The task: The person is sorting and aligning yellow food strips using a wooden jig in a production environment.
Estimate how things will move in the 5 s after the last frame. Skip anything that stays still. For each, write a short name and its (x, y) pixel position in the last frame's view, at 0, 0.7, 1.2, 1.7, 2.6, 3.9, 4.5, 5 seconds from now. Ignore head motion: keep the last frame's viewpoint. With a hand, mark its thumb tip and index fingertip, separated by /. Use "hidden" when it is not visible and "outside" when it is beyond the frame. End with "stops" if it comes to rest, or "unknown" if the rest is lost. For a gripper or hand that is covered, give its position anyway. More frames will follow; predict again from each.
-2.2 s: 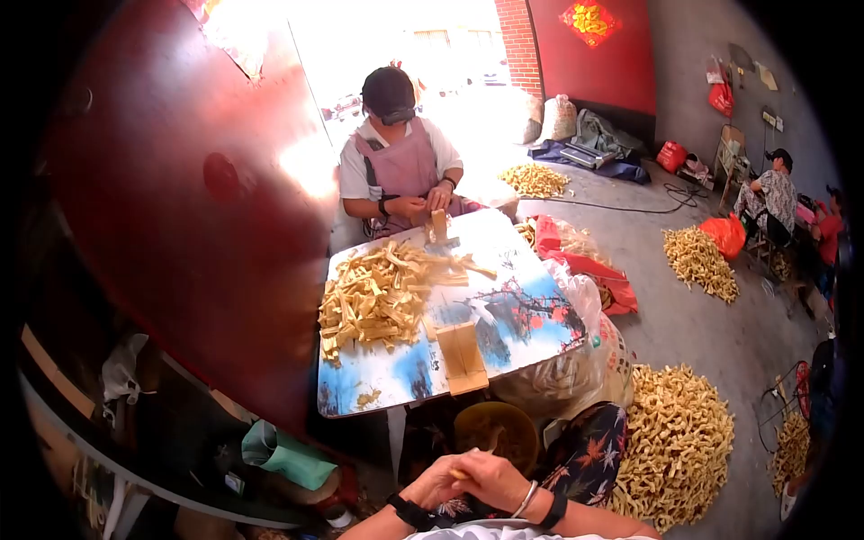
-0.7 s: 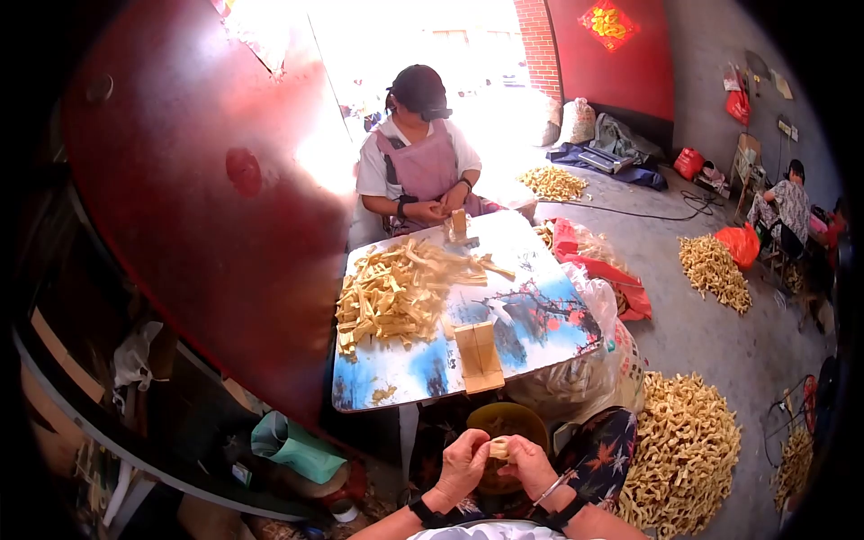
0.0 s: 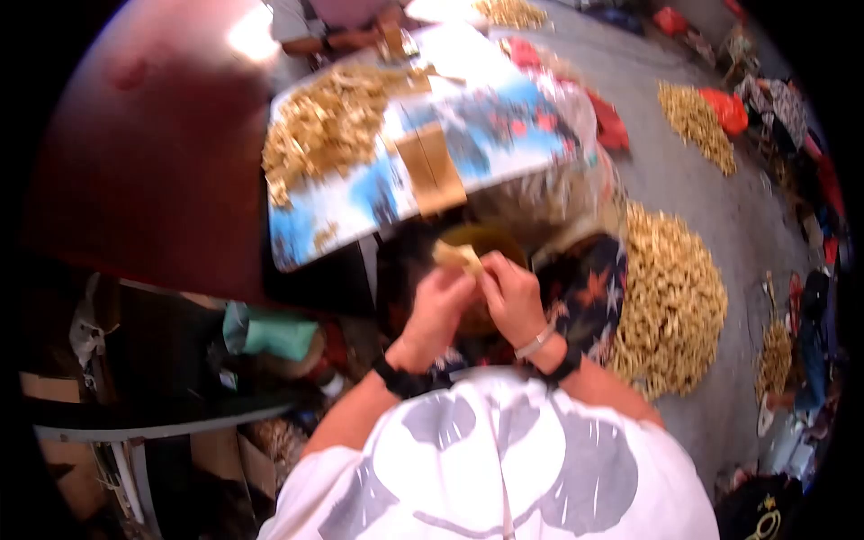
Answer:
yellow food strip: (459, 256) (475, 268) (472, 269) (454, 219) (407, 220) (469, 288) (473, 283) (452, 278)
left hand: (471, 278)/(474, 257) (461, 286)/(461, 278) (468, 294)/(474, 300) (443, 235)/(450, 247) (407, 189)/(416, 185) (461, 290)/(470, 269) (464, 285)/(468, 285) (430, 272)/(430, 271)
right hand: (484, 272)/(483, 268) (468, 273)/(468, 270) (466, 282)/(470, 279) (456, 209)/(458, 218) (463, 198)/(468, 189) (472, 285)/(471, 287) (467, 295)/(467, 291) (480, 297)/(484, 290)

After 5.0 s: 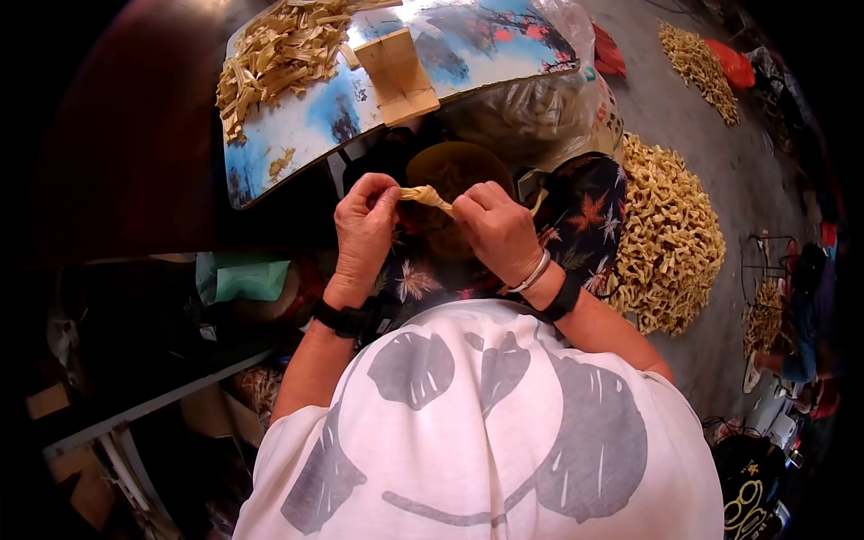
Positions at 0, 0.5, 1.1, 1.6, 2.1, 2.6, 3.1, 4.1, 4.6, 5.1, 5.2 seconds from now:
yellow food strip: (425, 197) (464, 156) (452, 181) (433, 140) (389, 62) (414, 116) (432, 164) (459, 212) (458, 169) (426, 182) (421, 174)
left hand: (399, 192)/(399, 190) (465, 192)/(467, 175) (426, 194)/(432, 213) (406, 159)/(418, 167) (372, 65)/(376, 75) (427, 113)/(434, 116) (430, 180)/(443, 173) (451, 210)/(456, 205) (437, 205)/(444, 190) (419, 206)/(425, 170) (416, 207)/(415, 167)
right hand: (459, 219)/(463, 210) (450, 171)/(467, 155) (448, 170)/(455, 171) (437, 114)/(439, 125) (410, 55)/(415, 50) (424, 138)/(423, 145) (430, 178)/(437, 157) (453, 224)/(459, 222) (458, 223)/(436, 214) (442, 174)/(428, 166) (430, 167)/(426, 161)

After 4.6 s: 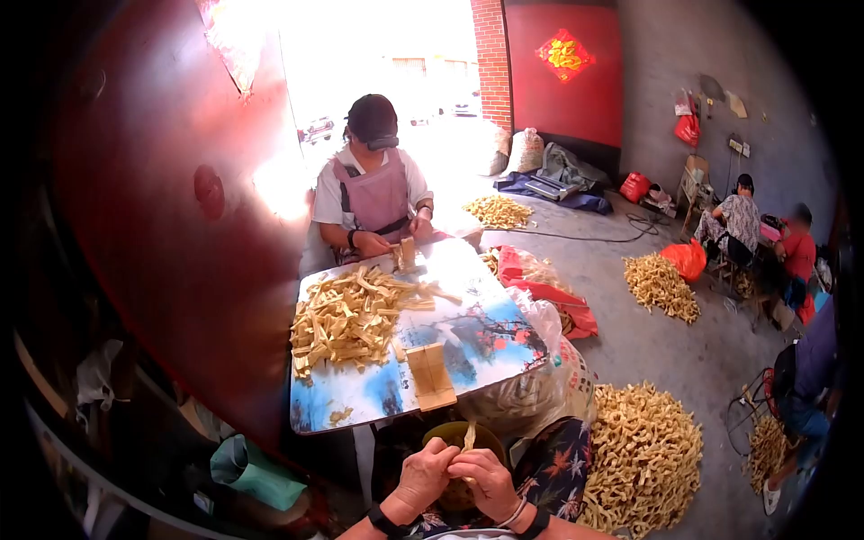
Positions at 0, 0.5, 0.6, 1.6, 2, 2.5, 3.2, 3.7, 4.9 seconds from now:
yellow food strip: (467, 441) (448, 448) (446, 444) (450, 466) (460, 447) (453, 445) (465, 458) (452, 445) (462, 423)
left hand: (452, 462)/(457, 453) (444, 461)/(450, 441) (442, 462)/(446, 440) (444, 458)/(445, 456) (452, 451)/(452, 446) (434, 435)/(438, 433) (458, 467)/(463, 468) (440, 452)/(442, 462) (453, 433)/(453, 428)
right hand: (466, 471)/(454, 465) (457, 444)/(448, 439) (451, 440)/(448, 436) (455, 458)/(453, 450) (466, 451)/(469, 444) (475, 461)/(477, 455) (465, 444)/(468, 444) (455, 437)/(455, 438) (455, 425)/(453, 421)

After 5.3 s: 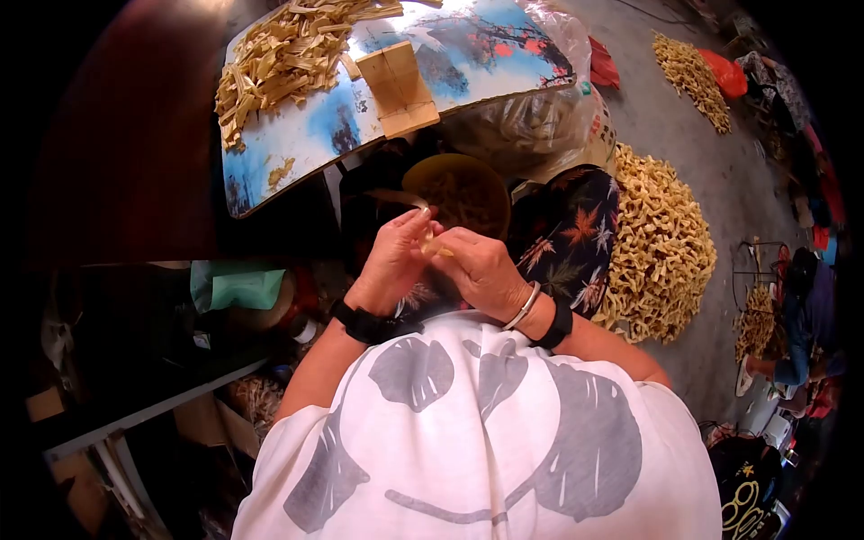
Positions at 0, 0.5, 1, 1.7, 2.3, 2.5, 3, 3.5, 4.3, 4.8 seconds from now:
yellow food strip: (432, 243) (469, 236) (455, 218) (439, 218) (444, 212) (447, 214) (445, 224) (436, 205) (392, 74) (363, 128)
left hand: (422, 207)/(436, 209) (444, 236)/(454, 226) (442, 225)/(458, 202) (416, 209)/(416, 208) (446, 223)/(450, 213) (437, 223)/(438, 226) (428, 231)/(432, 236) (430, 189)/(433, 186) (370, 80)/(368, 89) (359, 100)/(382, 100)
right hand: (434, 259)/(434, 250) (476, 233)/(465, 218) (459, 219)/(455, 218) (459, 227)/(460, 228) (441, 202)/(441, 194) (448, 195)/(450, 192) (448, 215)/(451, 215) (434, 211)/(435, 222) (416, 55)/(425, 59) (444, 94)/(445, 98)

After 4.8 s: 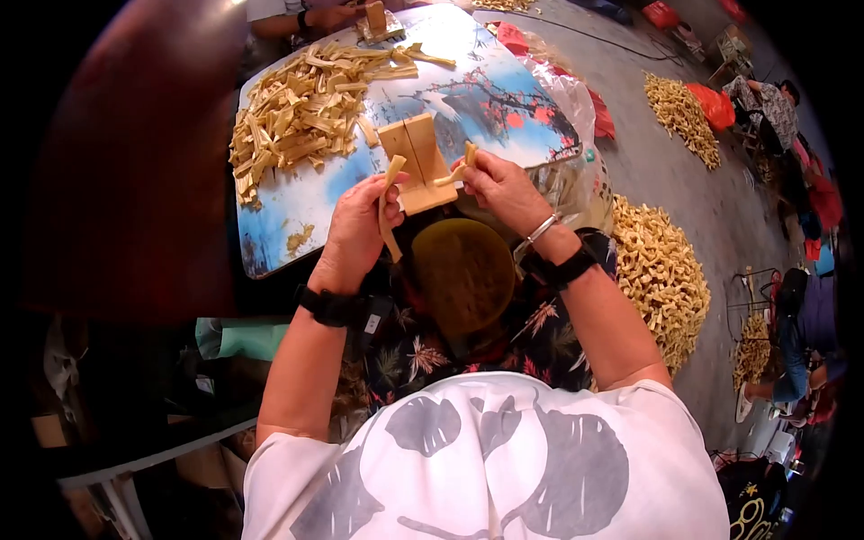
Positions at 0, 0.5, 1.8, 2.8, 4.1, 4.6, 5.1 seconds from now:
yellow food strip: (386, 205) (461, 263) (464, 300) (451, 301) (464, 322) (458, 314) (455, 301)
left hand: (383, 176)/(404, 177) (459, 267)/(466, 262) (454, 304)/(453, 299) (445, 305)/(439, 299) (452, 320)/(451, 320) (452, 309)/(453, 307) (451, 312)/(451, 283)
right hand: (462, 172)/(462, 174) (479, 227)/(466, 238) (465, 288)/(469, 290) (456, 305)/(457, 299) (457, 334)/(462, 316) (465, 323)/(463, 330) (476, 309)/(467, 320)

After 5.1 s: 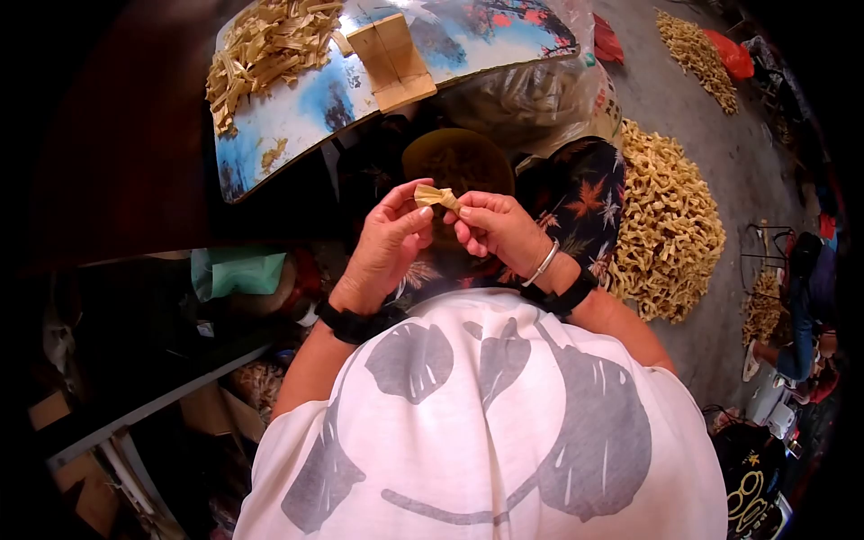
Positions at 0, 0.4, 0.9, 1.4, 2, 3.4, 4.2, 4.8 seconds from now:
yellow food strip: (436, 198) (431, 201) (437, 200) (451, 187) (462, 179) hidden hidden hidden
long yellow food strip: hidden hidden hidden hidden hidden (734, 225) (675, 97) (569, 183)
left hand: (430, 209)/(432, 181) (409, 187)/(427, 183) (454, 208)/(460, 207) (464, 210)/(467, 211) (455, 202)/(462, 212) (657, 215)/(668, 183) (741, 115)/(759, 130) (583, 188)/(588, 147)
right hand: (461, 208)/(451, 221) (455, 217)/(448, 227) (460, 196)/(467, 187) (451, 182)/(460, 186) (468, 192)/(474, 177) (736, 236)/(728, 236) (621, 223)/(620, 223) (641, 196)/(646, 195)

